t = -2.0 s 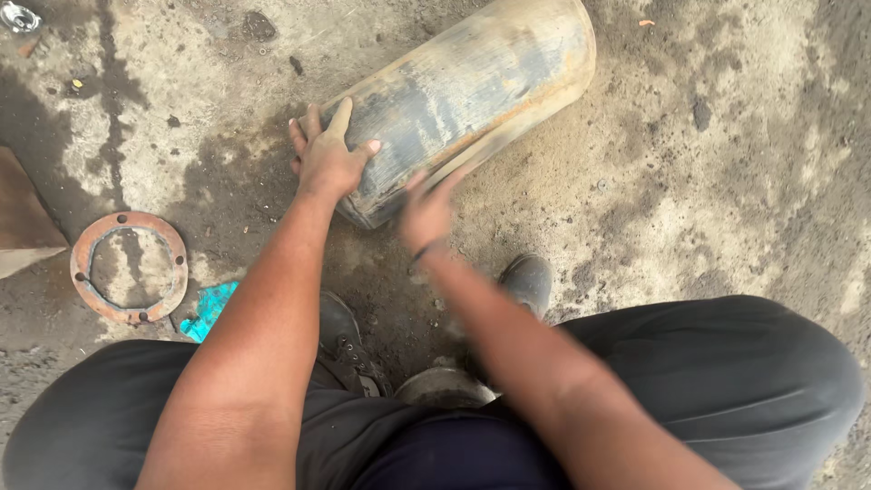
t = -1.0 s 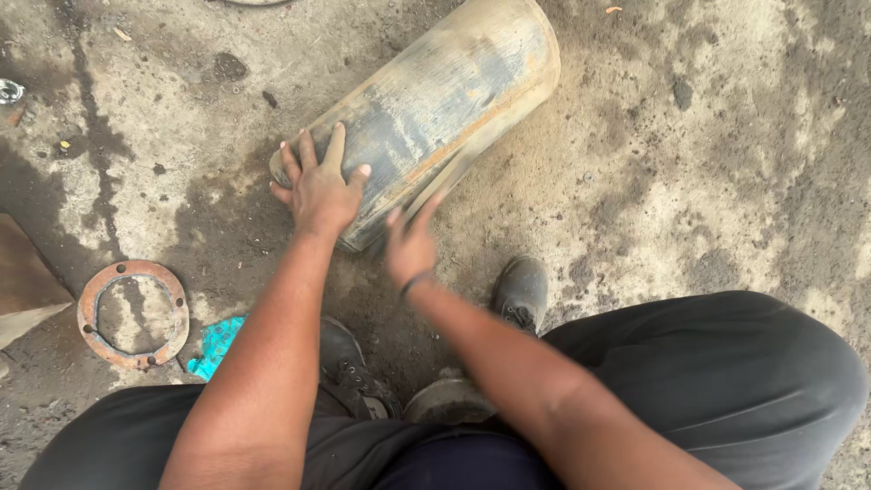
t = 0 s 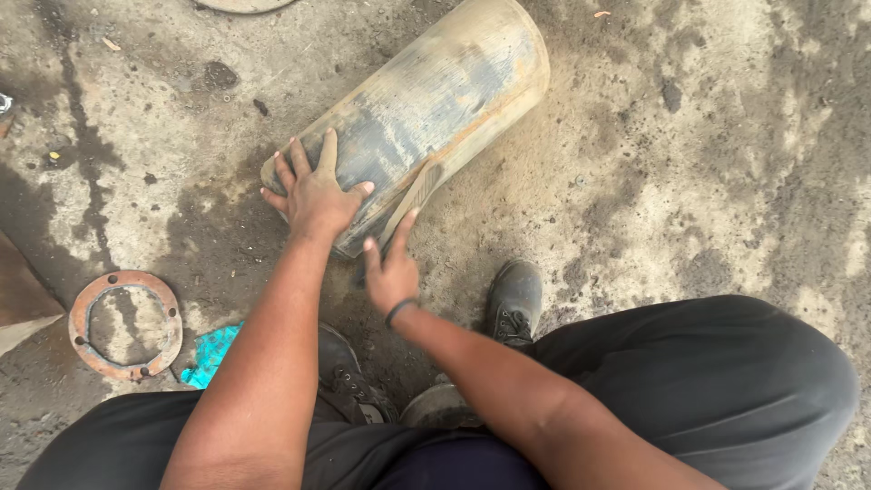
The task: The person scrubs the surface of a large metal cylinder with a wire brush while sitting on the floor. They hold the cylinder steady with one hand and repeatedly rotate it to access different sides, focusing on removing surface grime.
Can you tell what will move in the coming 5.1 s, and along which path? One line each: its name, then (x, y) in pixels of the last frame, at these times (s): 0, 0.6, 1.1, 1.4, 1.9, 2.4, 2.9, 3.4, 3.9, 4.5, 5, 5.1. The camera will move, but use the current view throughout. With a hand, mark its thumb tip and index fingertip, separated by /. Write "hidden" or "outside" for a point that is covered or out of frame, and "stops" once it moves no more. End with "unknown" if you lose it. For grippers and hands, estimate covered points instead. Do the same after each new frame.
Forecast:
wire brush: (406, 214) (466, 158) (465, 162) (491, 146) (496, 136) (515, 123) (521, 117) (528, 116) (517, 130) (508, 147) (523, 120) (510, 133)
right hand: (377, 222)/(432, 193) (434, 167)/(487, 152) (434, 177)/(484, 160) (463, 169)/(510, 150) (461, 149)/(515, 129) (482, 130)/(516, 121) (491, 122)/(540, 114) (499, 115)/(543, 103) (494, 123)/(523, 124) (485, 151)/(525, 146) (497, 124)/(539, 115) (480, 139)/(526, 128)

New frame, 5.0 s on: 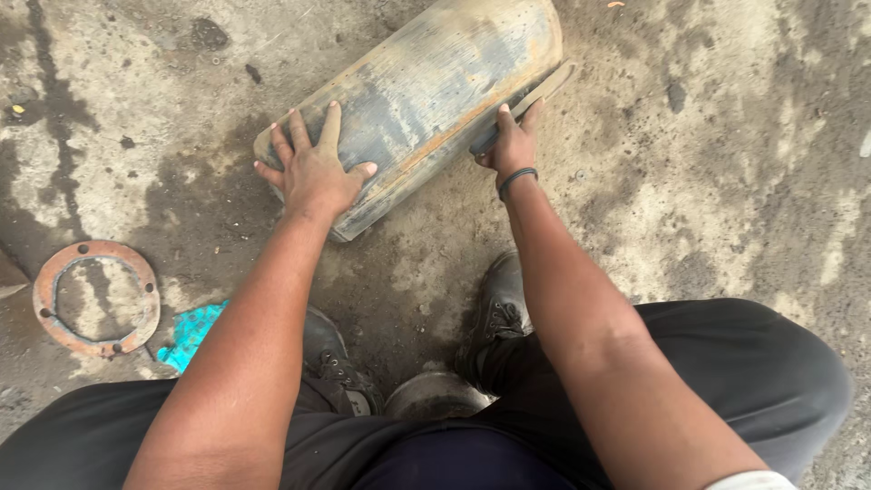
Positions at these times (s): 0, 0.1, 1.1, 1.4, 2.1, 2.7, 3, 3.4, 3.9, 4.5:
wire brush: (525, 105) (512, 118) (534, 104) (379, 217) (481, 135) (521, 111) (426, 186) (531, 109) (548, 91) (538, 99)
right hand: (499, 107)/(541, 101) (480, 122)/(527, 114) (515, 103)/(547, 98) (351, 235)/(405, 208) (449, 141)/(503, 130) (489, 115)/(523, 106) (394, 200)/(447, 173) (499, 126)/(552, 98) (521, 103)/(561, 79) (514, 104)/(558, 79)

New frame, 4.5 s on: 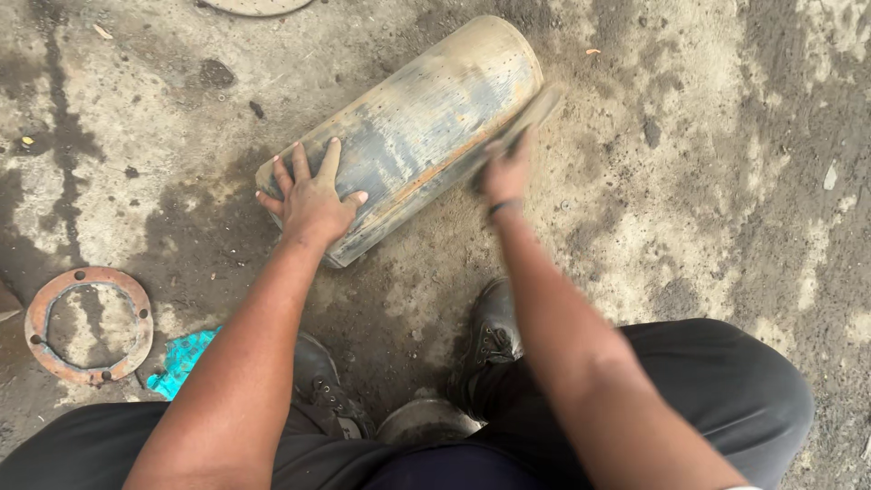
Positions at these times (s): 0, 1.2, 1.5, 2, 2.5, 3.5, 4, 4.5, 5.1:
wire brush: (519, 132) (482, 158) (544, 105) (539, 105) (531, 110) (459, 165) (428, 205) (407, 216) (376, 249)
right hand: (495, 137)/(537, 114) (458, 169)/(500, 152) (523, 106)/(560, 82) (518, 106)/(551, 91) (506, 124)/(542, 108) (430, 182)/(482, 159) (401, 222)/(451, 199) (375, 232)/(428, 206) (350, 261)/(403, 225)

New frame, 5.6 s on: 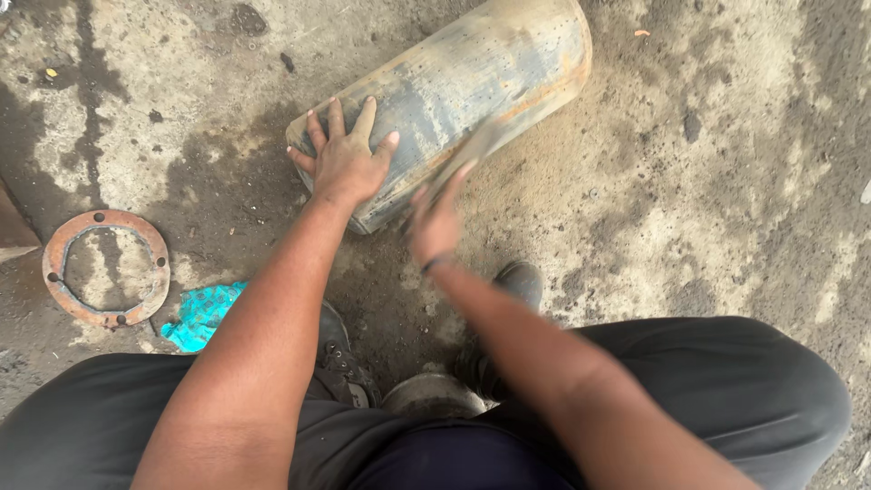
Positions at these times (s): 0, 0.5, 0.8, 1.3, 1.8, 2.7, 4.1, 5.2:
large dusty metal cylinder: (442, 109) (441, 108) (452, 110) (458, 103) (458, 109) (452, 101) (459, 96) (450, 104)
wire brush: (457, 169) (534, 121) (391, 225) (410, 214) (460, 199) (486, 127) (565, 93) (517, 113)
left hand: (397, 138)/(368, 100) (399, 128)/(347, 100) (361, 98)/(351, 94) (353, 92)/(331, 97) (359, 97)/(336, 98) (352, 87)/(348, 91) (356, 93)/(346, 94) (337, 92)/(336, 89)
right hand: (425, 192)/(474, 171) (491, 151)/(536, 116) (401, 248)/(406, 211) (418, 228)/(429, 210) (442, 212)/(488, 180) (488, 146)/(482, 168) (532, 123)/(519, 157) (504, 141)/(490, 160)

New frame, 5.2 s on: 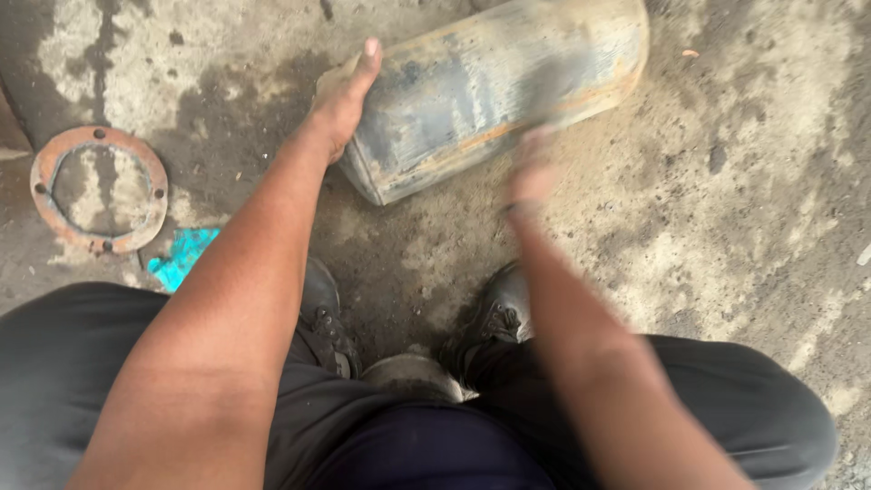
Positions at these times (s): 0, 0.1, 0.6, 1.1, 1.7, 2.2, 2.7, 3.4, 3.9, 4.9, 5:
wire brush: (539, 117) (425, 184) (429, 180) (450, 173) (447, 174) (439, 183) (460, 151) (507, 124) (446, 163) (420, 137) (500, 99)
left hand: (373, 56)/(366, 54) (369, 53)/(365, 58) (375, 55)/(376, 62) (381, 57)/(377, 57) (397, 71)/(378, 68) (400, 71)/(373, 60) (397, 75)/(375, 67) (392, 63)/(378, 63) (390, 59)/(375, 62) (382, 48)/(359, 45) (377, 49)/(354, 42)
right hand: (521, 142)/(502, 159) (423, 187)/(429, 201) (428, 192)/(452, 195) (468, 173)/(508, 167) (458, 181)/(472, 185) (448, 185)/(460, 188) (474, 162)/(475, 192) (519, 137)/(531, 152) (457, 172)/(480, 169) (446, 144)/(471, 185) (514, 113)/(523, 149)

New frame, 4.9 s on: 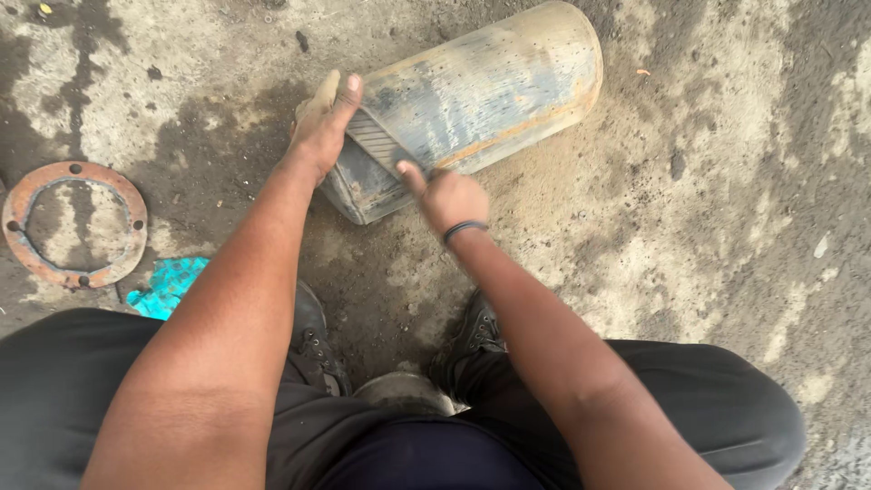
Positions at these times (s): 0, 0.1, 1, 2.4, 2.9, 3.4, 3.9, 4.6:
large dusty metal cylinder: (452, 112) (450, 112) (451, 111) (449, 113) (452, 116) (455, 109) (449, 105) (494, 213)
wire brush: (395, 158) (468, 119) (382, 186) (552, 106) (561, 109) (577, 125) (648, 75) (620, 223)
left hand: (353, 78)/(331, 75) (347, 79)/(325, 73) (340, 75)/(328, 76) (322, 77)/(317, 81) (330, 90)/(314, 90) (336, 85)/(315, 87) (341, 125)/(286, 93) (426, 197)/(408, 188)
right hand: (420, 164)/(447, 201) (482, 131)/(494, 164) (416, 185)/(430, 213) (542, 119)/(526, 148) (552, 121)/(539, 165) (570, 130)/(543, 168) (607, 84)/(607, 96) (601, 210)/(591, 220)

